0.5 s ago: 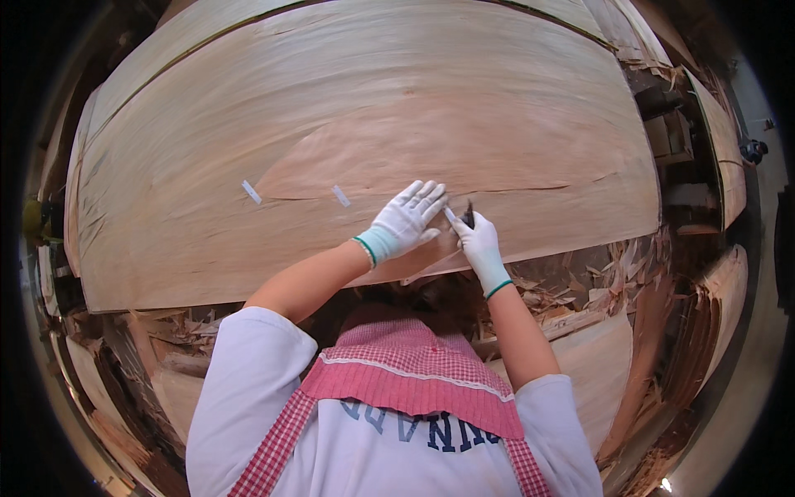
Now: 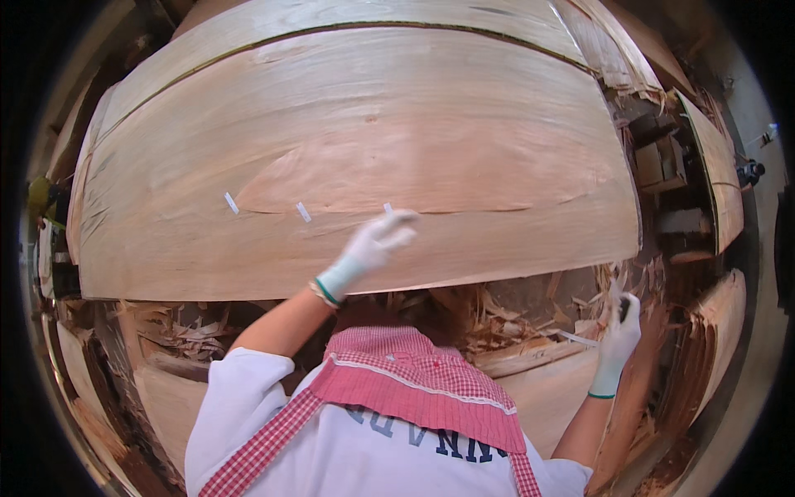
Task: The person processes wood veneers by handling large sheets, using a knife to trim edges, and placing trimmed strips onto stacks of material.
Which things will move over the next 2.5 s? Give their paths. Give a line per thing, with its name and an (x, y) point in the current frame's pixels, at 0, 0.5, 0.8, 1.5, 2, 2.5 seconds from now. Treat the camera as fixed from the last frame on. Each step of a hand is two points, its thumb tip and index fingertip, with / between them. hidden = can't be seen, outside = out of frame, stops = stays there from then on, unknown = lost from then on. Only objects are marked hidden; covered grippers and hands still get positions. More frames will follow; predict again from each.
black-handled knife: (624, 307) (476, 187) (476, 167) (574, 156) (619, 174) (619, 212)
long white tape strip: (578, 338) (457, 178) (454, 155) (560, 186) (583, 194) (602, 218)
left hand: (409, 235)/(413, 215) (432, 150)/(432, 149) (433, 115)/(430, 105) (532, 145)/(532, 129) (578, 158)/(583, 147) (601, 186)/(606, 182)
right hand: (610, 298)/(612, 297) (468, 188)/(471, 191) (462, 166)/(463, 173) (565, 159)/(567, 164) (609, 173)/(608, 179) (616, 206)/(614, 214)

